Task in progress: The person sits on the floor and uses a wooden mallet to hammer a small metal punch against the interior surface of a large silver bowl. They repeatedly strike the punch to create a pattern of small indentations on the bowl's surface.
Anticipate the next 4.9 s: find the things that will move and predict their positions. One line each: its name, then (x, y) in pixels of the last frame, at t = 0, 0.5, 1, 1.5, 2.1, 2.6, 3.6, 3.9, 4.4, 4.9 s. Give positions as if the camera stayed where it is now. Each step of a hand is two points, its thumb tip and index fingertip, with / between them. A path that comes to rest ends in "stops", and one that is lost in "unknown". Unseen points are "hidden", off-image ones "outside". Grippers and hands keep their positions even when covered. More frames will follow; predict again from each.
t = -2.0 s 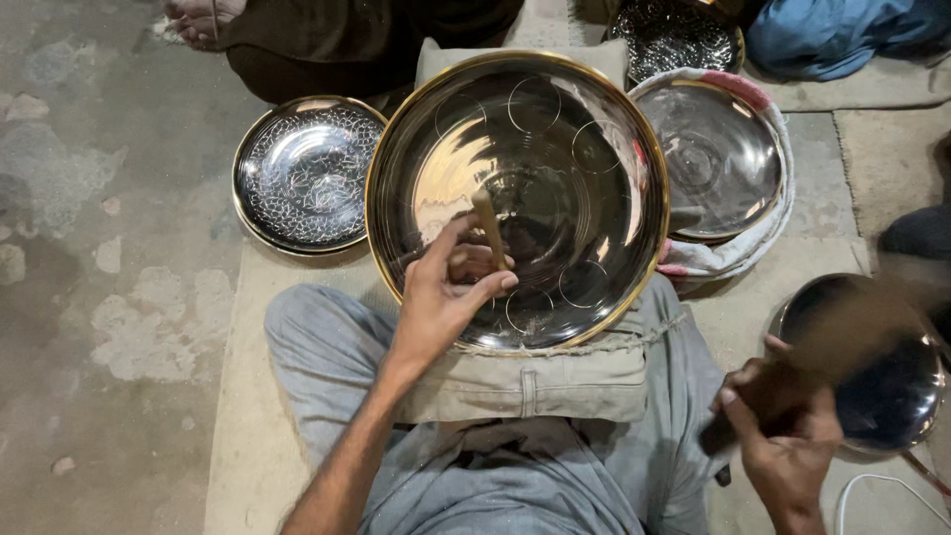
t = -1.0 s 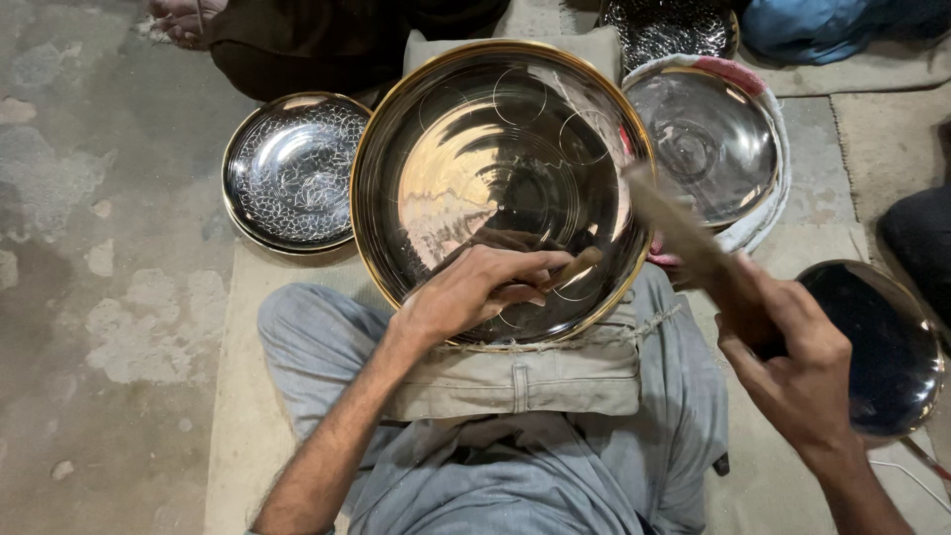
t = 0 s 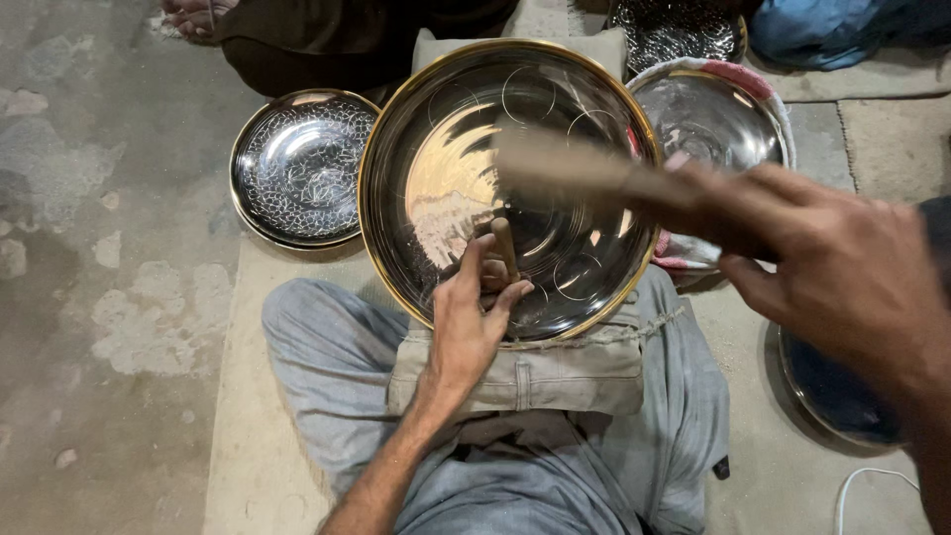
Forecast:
wooden mallet stick: (684, 199) (678, 216) (690, 229) (693, 207) (700, 257) (784, 322) (684, 327) (725, 304) (719, 256) (649, 164)
small metal punch: (507, 254) (506, 255) (558, 263) (409, 229) (440, 220) (551, 253) (572, 294) (567, 279) (545, 257) (494, 243)
left hand: (528, 284)/(501, 237) (529, 284)/(499, 236) (535, 298)/(550, 246) (433, 236)/(402, 209) (463, 248)/(436, 196) (533, 288)/(554, 233) (534, 304)/(578, 273) (532, 300)/(567, 258) (525, 288)/(538, 237) (505, 277)/(482, 224)
right hand: (720, 264)/(696, 176) (714, 263)/(661, 194) (709, 301)/(715, 205) (655, 254)/(679, 226) (653, 294)/(672, 268) (687, 364)/(700, 357) (685, 367)/(717, 324) (689, 345)/(739, 292) (701, 303)/(722, 217) (691, 229)/(680, 141)

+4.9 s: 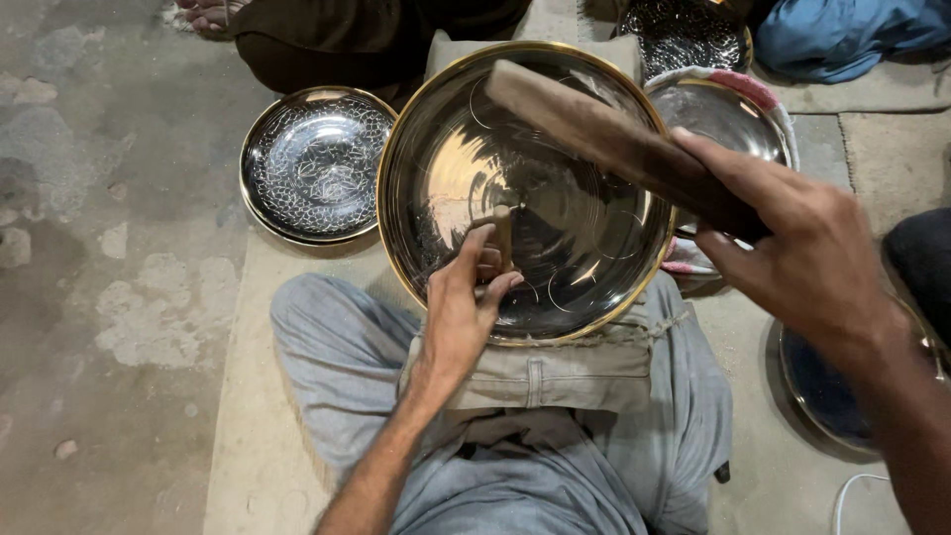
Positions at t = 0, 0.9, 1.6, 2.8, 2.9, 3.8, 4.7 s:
wooden mallet stick: (661, 166) (700, 190) (695, 188) (703, 198) (671, 183) (687, 268) (699, 287)
small metal punch: (504, 242) (498, 253) (485, 257) (507, 248) (509, 243) (564, 262) (547, 257)
left hand: (514, 275)/(493, 223) (518, 282)/(494, 238) (515, 271)/(485, 252) (523, 276)/(499, 236) (522, 274)/(501, 230) (537, 298)/(560, 249) (530, 295)/(545, 241)
right hand: (701, 231)/(693, 145) (686, 226)/(652, 166) (680, 214)/(637, 162) (702, 222)/(648, 174) (687, 222)/(658, 151) (718, 316)/(719, 252) (727, 345)/(729, 271)

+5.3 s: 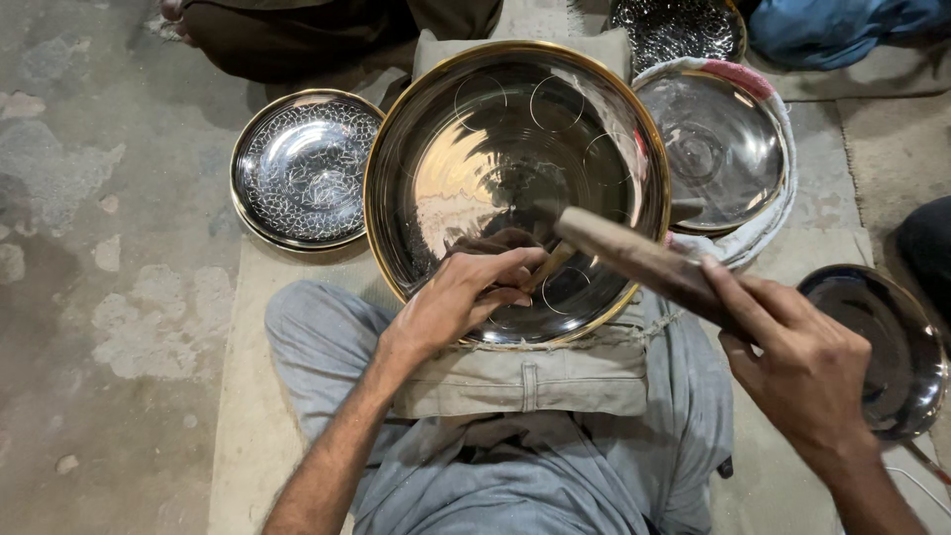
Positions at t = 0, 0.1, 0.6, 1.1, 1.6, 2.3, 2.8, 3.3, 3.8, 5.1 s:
wooden mallet stick: (676, 279) (720, 267) (724, 255) (698, 200) (623, 165) (639, 183) (707, 207) (614, 177) (610, 163) (672, 318)
small metal punch: (547, 267) (550, 270) (554, 273) (519, 258) (478, 260) (470, 268) (490, 259) (488, 261) (485, 258) (569, 289)
left hand: (525, 300)/(547, 247) (528, 304)/(549, 251) (527, 307)/(550, 255) (510, 297)/(512, 243) (500, 290)/(472, 252) (506, 295)/(467, 261) (505, 287)/(485, 241) (507, 289)/(481, 243) (509, 284)/(485, 255) (525, 317)/(569, 267)
right hand: (725, 335)/(711, 272) (718, 318)/(747, 246) (709, 314)/(749, 239) (700, 274)/(719, 184) (647, 204)/(613, 129) (641, 208)/(591, 156) (663, 254)/(624, 187) (648, 241)/(622, 150) (655, 229)/(628, 135) (700, 374)/(708, 311)

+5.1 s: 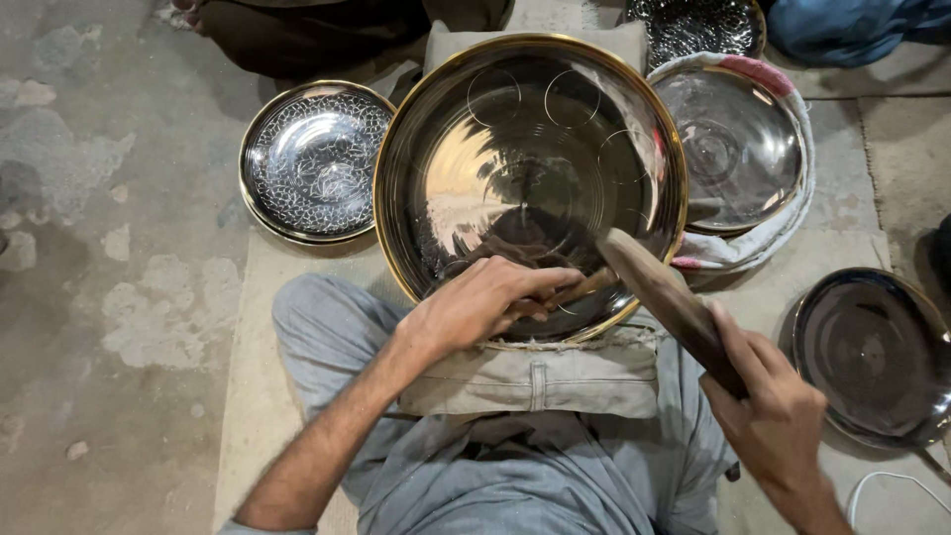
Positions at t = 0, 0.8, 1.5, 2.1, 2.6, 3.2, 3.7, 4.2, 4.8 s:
wooden mallet stick: (684, 320) (706, 351) (716, 193) (744, 311) (688, 366) (771, 402) (714, 360) (791, 237) (722, 228)
small metal punch: (580, 288) (576, 273) (566, 258) (613, 303) (604, 321) (612, 328) (604, 306) (565, 258) (535, 252)
left hand: (533, 316)/(580, 266) (526, 306)/(589, 263) (545, 295)/(572, 239) (570, 312)/(626, 285) (563, 307)/(616, 308) (557, 306)/(612, 308) (548, 298)/(604, 282) (544, 290)/(560, 237) (531, 284)/(529, 232)
right hand: (710, 377)/(721, 314) (694, 394)/(734, 349) (672, 238)/(708, 201) (696, 377)/(754, 332) (704, 390)/(719, 367) (703, 381)/(728, 376) (694, 382)/(712, 351) (738, 305)/(792, 234) (737, 252)/(691, 198)

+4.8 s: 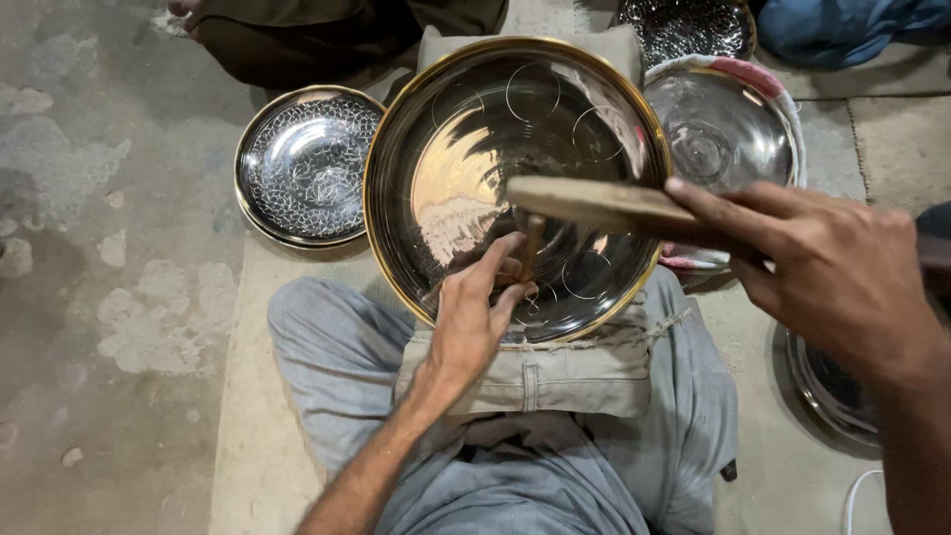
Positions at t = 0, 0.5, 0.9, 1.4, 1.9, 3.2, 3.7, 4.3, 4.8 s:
wooden mallet stick: (713, 226) (714, 209) (698, 197) (690, 222) (738, 298) (728, 356) (688, 377) (785, 355) (714, 332)
small metal punch: (529, 253) (509, 255) (500, 253) (566, 260) (585, 280) (595, 300) (598, 337) (590, 266) (609, 309)
left hand: (526, 285)/(523, 232) (521, 285)/(502, 237) (525, 282)/(494, 241) (546, 297)/(559, 238) (535, 315)/(587, 256) (554, 316)/(599, 281) (550, 318)/(602, 315) (567, 304)/(596, 250) (562, 316)/(616, 289)
right hand: (729, 250)/(683, 197) (695, 245)/(642, 186) (702, 244)/(662, 170) (733, 287)/(724, 197) (725, 341)/(742, 271) (719, 360)/(742, 343) (709, 376)/(723, 355) (658, 386)/(672, 381) (679, 377)/(713, 362)

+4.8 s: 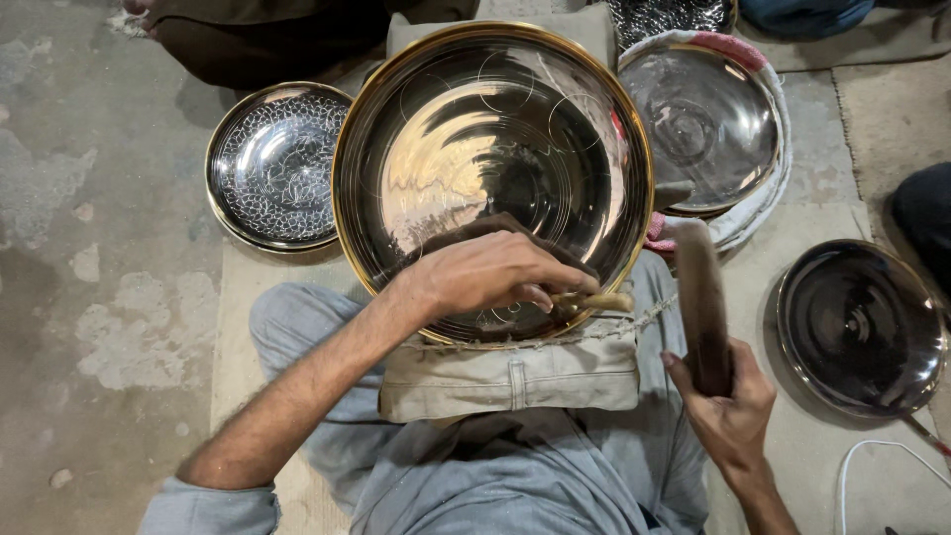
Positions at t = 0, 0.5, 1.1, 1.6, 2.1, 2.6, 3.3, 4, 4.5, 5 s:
wooden mallet stick: (703, 315) (690, 341) (759, 295) (699, 232) (664, 192) (673, 167) (679, 162) (741, 231) (783, 347) (787, 335)
small metal punch: (594, 302) (592, 312) (568, 262) (501, 241) (497, 244) (505, 243) (530, 238) (567, 253) (592, 301) (518, 216)
left hand: (548, 311)/(601, 281) (549, 302)/(594, 292) (539, 292)/(568, 243) (524, 271)/(491, 220) (528, 271)/(496, 238) (529, 275)/(500, 228) (537, 278)/(523, 221) (539, 295)/(562, 242) (543, 305)/(597, 275) (519, 260)/(514, 202)
right hand: (670, 362)/(703, 345) (685, 370)/(708, 348) (707, 348)/(735, 304) (737, 292)/(732, 209) (707, 236)/(660, 160) (691, 223)/(657, 136) (729, 237)/(707, 136) (720, 279)/(763, 193) (723, 332)/(734, 321) (667, 363)/(678, 350)

